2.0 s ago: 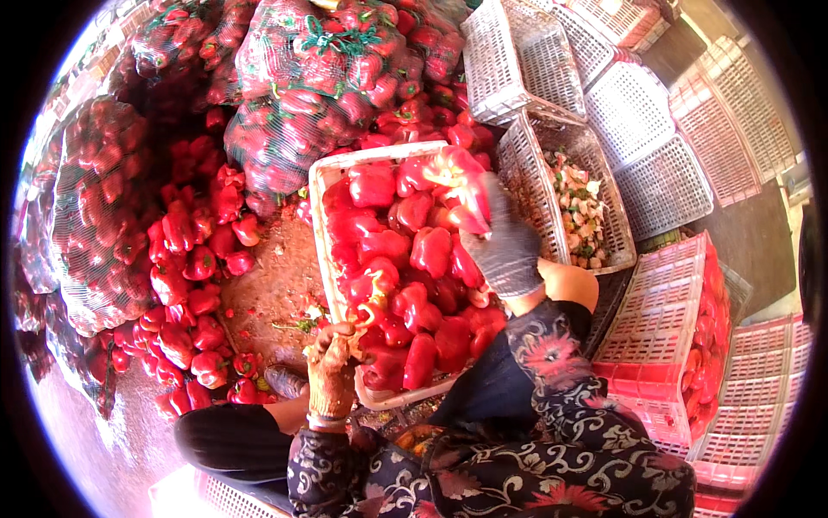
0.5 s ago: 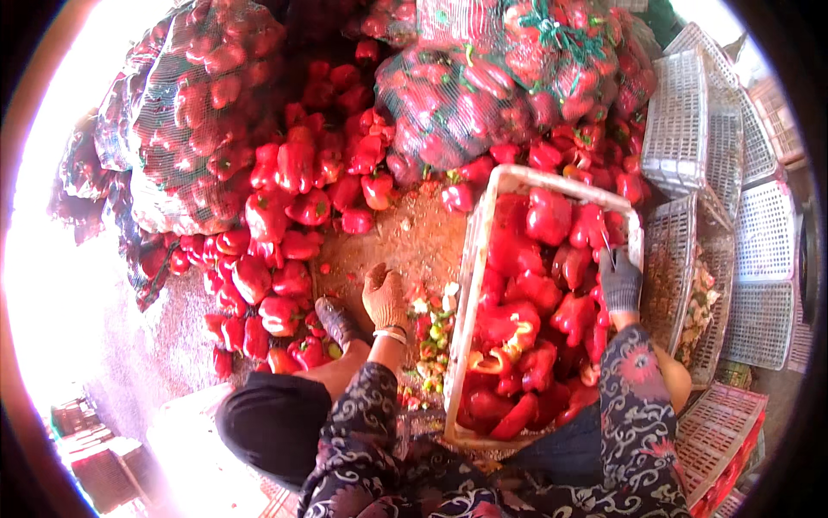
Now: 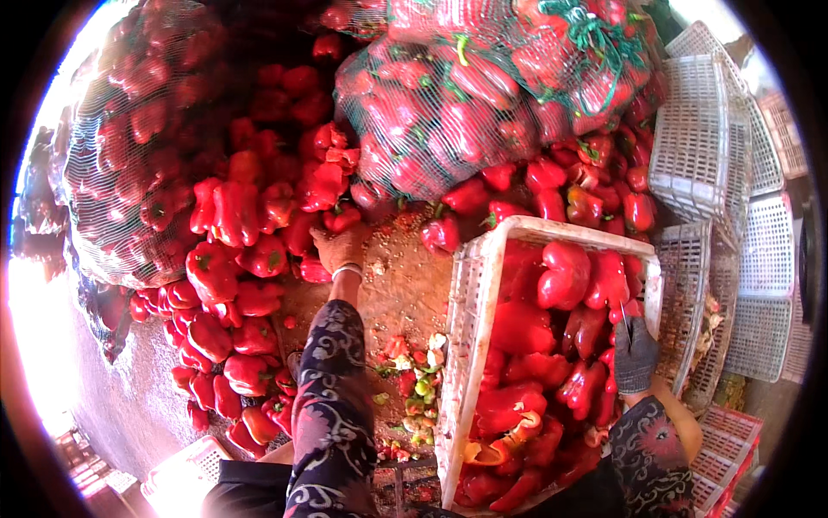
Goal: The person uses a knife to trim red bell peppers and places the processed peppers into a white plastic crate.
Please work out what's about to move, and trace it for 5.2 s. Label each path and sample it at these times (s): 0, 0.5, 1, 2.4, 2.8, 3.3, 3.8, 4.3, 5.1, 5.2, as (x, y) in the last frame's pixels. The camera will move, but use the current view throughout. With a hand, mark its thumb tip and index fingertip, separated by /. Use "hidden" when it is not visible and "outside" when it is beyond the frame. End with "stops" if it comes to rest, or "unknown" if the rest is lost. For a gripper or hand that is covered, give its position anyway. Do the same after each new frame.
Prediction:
small curved knife: (626, 320) (630, 299) outside (539, 502) (538, 499) (512, 510) (527, 507) (543, 504) outside outside
orange-red bell pepper: (342, 218) (390, 451) outside outside outside outside outside outside stops
left hand: (356, 226)/(318, 227) (367, 420)/(368, 358) outside/(376, 502) outside/(505, 502) outside/(508, 494) outside/(508, 500) outside/(510, 497) outside/(486, 510) outside/(504, 511) outside/(506, 504)
right hand: (621, 324)/(624, 328) (619, 344)/(613, 327) outside outside/(526, 492) outside/(514, 494) outside/(510, 509) (582, 448)/(564, 450) outside/(507, 507) outside outside

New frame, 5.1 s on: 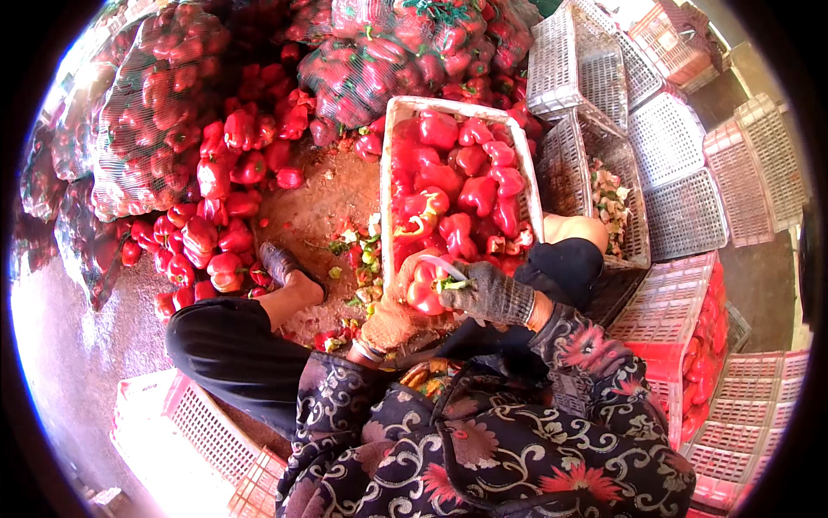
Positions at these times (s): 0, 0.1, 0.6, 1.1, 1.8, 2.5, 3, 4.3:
small curved knife: (440, 264) (436, 264) (437, 259) (439, 254) (503, 251) (474, 247) (470, 253) (471, 258)
orange-red bell pepper: (428, 287) (430, 284) (427, 255) (418, 266) (418, 264) (441, 274) (423, 241) (437, 245)
left hand: (451, 323)/(436, 257) (452, 319)/(438, 256) (391, 252)/(409, 232) (387, 250)/(407, 232) (382, 242)/(411, 236) (449, 303)/(434, 254) (429, 272)/(410, 236) (441, 274)/(420, 243)
right hand: (440, 301)/(443, 289) (441, 301)/(445, 282) (556, 195)/(568, 176) (443, 298)/(440, 234) (458, 272)/(474, 233) (457, 291)/(452, 257) (475, 286)/(470, 285) (490, 265)/(488, 261)

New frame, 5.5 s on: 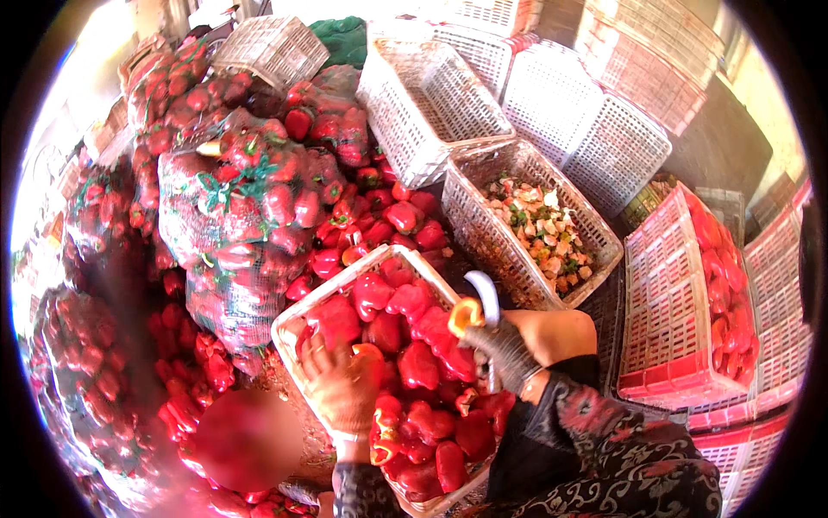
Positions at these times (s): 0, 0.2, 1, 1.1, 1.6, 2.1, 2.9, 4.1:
small curved knife: (485, 293) (453, 307) (366, 343) (368, 351) (354, 351) (311, 504) (361, 494) (377, 476)
large red bell pepper: (183, 414) (183, 414) (183, 414) (181, 415) (227, 443) (294, 504) (350, 514) (343, 503)
left hand: (368, 357)/(340, 335) (359, 366)/(340, 355) (216, 417)/(194, 415) (199, 406)/(172, 409) (217, 449)/(207, 445) (320, 510)/(266, 508) outside/(313, 506) outside/(297, 514)
right hand: (469, 332)/(468, 335) (466, 232)/(471, 235) (369, 365)/(371, 351) (370, 370)/(374, 359) (355, 371)/(364, 365) (339, 516)/(342, 508) outside/(344, 484) (377, 515)/(354, 477)

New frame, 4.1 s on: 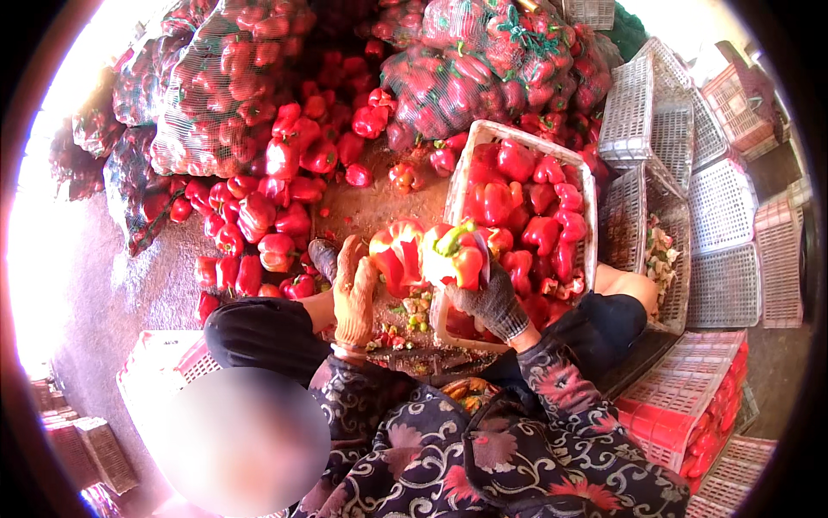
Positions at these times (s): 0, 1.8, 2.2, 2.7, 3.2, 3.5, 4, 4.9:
small curved knife: (483, 256) (483, 285) (459, 290) (491, 335) (501, 309) (507, 292) (562, 277) (516, 150)
large red bell pepper: (427, 256) (474, 260) (436, 295) (480, 270) (554, 257) (501, 270) (476, 271) (495, 148)
left hand: (377, 264)/(366, 237) (466, 282)/(457, 251) (427, 307)/(435, 286) (396, 253)/(402, 246) (599, 188)/(591, 165) (469, 258)/(479, 243) (446, 258)/(465, 247) (484, 165)/(468, 143)
right hand: (442, 289)/(457, 245) (478, 286)/(487, 249) (443, 320)/(449, 269) (479, 293)/(471, 289) (530, 275)/(531, 269) (522, 287)/(513, 270) (541, 286)/(537, 275) (513, 159)/(515, 161)

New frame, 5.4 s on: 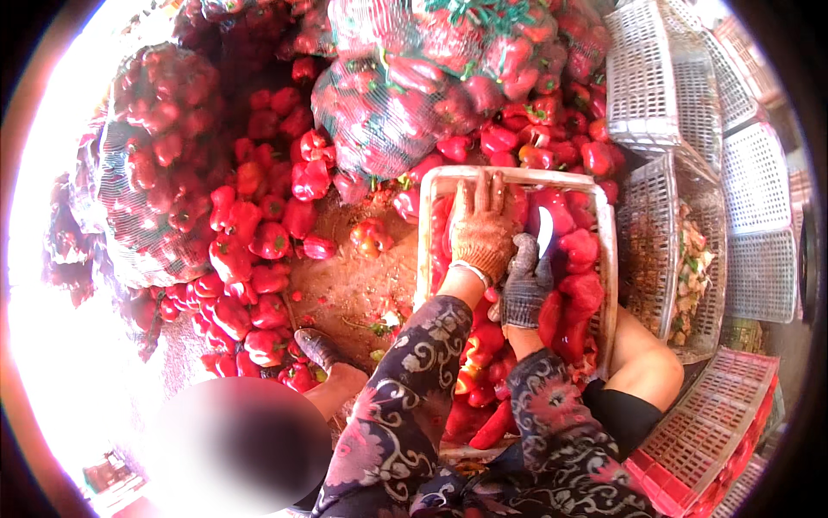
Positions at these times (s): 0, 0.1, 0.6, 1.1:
small curved knife: (545, 231) (546, 226) (537, 216) (528, 228)
left hand: (513, 222)/(508, 181) (518, 221)/(509, 178) (374, 223)/(366, 210) (364, 242)/(351, 241)
right hand: (525, 234)/(525, 222) (525, 239)/(525, 225) (512, 228)/(513, 220) (505, 244)/(516, 222)

